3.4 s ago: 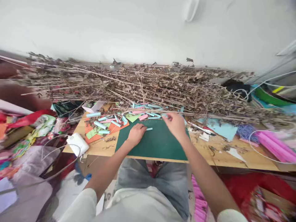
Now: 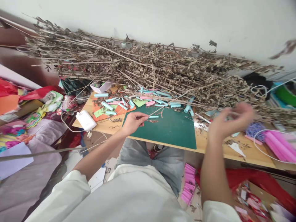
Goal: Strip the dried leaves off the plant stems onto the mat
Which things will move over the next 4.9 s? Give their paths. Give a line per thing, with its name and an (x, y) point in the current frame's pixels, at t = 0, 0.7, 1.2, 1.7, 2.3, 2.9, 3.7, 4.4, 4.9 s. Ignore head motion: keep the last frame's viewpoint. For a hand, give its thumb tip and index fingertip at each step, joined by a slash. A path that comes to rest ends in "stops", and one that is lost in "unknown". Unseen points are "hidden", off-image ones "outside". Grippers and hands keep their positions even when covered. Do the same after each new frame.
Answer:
thin dried plant stem: (178, 99) (173, 109) (176, 99) (197, 104) (189, 84) (171, 78) (180, 89) (179, 94) (174, 102)
left hand: (148, 118)/(148, 119) (154, 115)/(159, 113) (173, 95)/(180, 93) (183, 108)/(189, 106) (171, 107)/(170, 105) (158, 103)/(157, 101) (152, 122)/(153, 121) (151, 124)/(151, 124) (150, 128)/(150, 128)

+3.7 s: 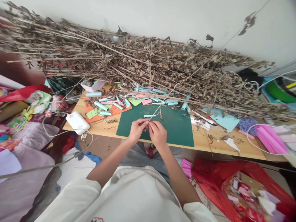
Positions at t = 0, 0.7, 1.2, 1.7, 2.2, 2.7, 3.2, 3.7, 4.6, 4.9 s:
thin dried plant stem: (178, 86) (177, 92) (172, 100) (168, 109) (163, 120) (151, 125) (148, 137) (151, 126) (143, 130) (140, 132)
left hand: (150, 122)/(151, 120) (149, 124)/(149, 123) (148, 128)/(148, 128) (141, 133)/(143, 132) (136, 140)/(138, 139) (127, 143)/(130, 142) (124, 152)/(126, 151) (147, 132)/(148, 133) (131, 143)/(131, 145) (125, 148)/(125, 151)
right hand: (151, 126)/(148, 123) (162, 112)/(161, 110) (161, 114)/(159, 115) (178, 112)/(181, 106) (176, 110)/(175, 110) (173, 112)/(171, 111) (181, 106)/(178, 108) (162, 113)/(158, 116) (200, 98)/(199, 94) (173, 110)/(173, 106)

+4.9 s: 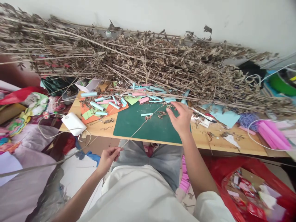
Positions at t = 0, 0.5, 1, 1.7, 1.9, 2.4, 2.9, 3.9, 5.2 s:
thin dried plant stem: (136, 131) (136, 137) (135, 138) (136, 138) (137, 140) (135, 138) (134, 142) (131, 148) (95, 178)
left hand: (121, 149)/(122, 151) (124, 153)/(124, 156) (122, 154)/(123, 158) (123, 153)/(124, 157) (123, 154)/(125, 157) (123, 153)/(124, 157) (127, 151)/(127, 155) (125, 155)/(128, 153) (93, 182)/(95, 181)
right hand: (169, 108)/(170, 103) (167, 110)/(165, 109) (168, 110)/(166, 106) (165, 114)/(162, 113) (166, 113)/(162, 114) (164, 112)/(162, 106) (158, 122)/(161, 115) (160, 121)/(159, 122) (176, 115)/(173, 115)

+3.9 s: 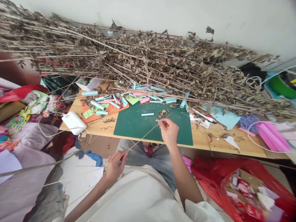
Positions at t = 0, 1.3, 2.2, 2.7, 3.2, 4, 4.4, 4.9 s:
thin dried plant stem: (132, 147) (95, 177) hidden hidden hidden hidden hidden hidden
small bunch of dried stems: hidden hidden hidden hidden hidden hidden (176, 36) (171, 39)
left hand: (126, 155)/(128, 153) (92, 181)/(94, 180) (95, 172)/(97, 171) (107, 162)/(110, 160) (110, 160)/(114, 157) (117, 153)/(121, 149) (129, 139)/(134, 135) (135, 149)/(141, 146)
right hand: (161, 121)/(160, 122) (177, 115)/(174, 115) (166, 71)/(165, 69) (121, 59)/(128, 61) (122, 38)/(130, 52) (192, 51)/(193, 47) (185, 31)/(190, 37) (178, 32)/(188, 44)

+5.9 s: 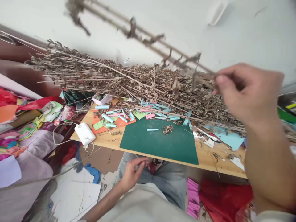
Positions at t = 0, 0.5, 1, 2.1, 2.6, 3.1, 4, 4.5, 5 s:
small bunch of dried stems: (185, 62) (146, 138) (139, 135) (145, 138) stops
left hand: (144, 162)/(148, 161) (134, 141)/(137, 137) (135, 130)/(134, 131) (145, 134)/(143, 136) (143, 134)/(144, 135) (143, 133)/(143, 135) (140, 133)/(140, 135) stops
right hand: (215, 79)/(209, 80) (161, 142)/(158, 143) (148, 136)/(146, 136) (156, 133)/(154, 129) (149, 136)/(146, 136) (169, 128)/(165, 125) (169, 142)/(169, 145) (175, 132)/(175, 128) (177, 142)/(176, 145)

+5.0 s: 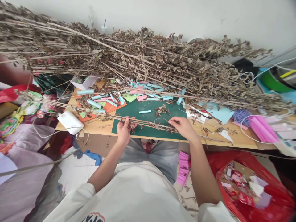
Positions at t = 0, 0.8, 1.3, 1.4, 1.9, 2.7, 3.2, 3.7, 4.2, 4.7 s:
left hand: (129, 117)/(129, 118) (129, 118)/(128, 118) (129, 118)/(128, 118) (128, 117)/(127, 117) (119, 115)/(119, 116) (118, 115)/(118, 115) (118, 114)/(118, 116) (117, 115)/(117, 116) (118, 117)/(118, 118) (119, 118)/(118, 119)
right hand: (169, 122)/(168, 125) (169, 123)/(168, 126) (174, 112)/(174, 112) (174, 111)/(174, 110) (183, 98)/(184, 97) (181, 131)/(185, 129) (205, 131)/(205, 131) (178, 111)/(176, 108) (169, 119)/(167, 122) (175, 113)/(173, 117)

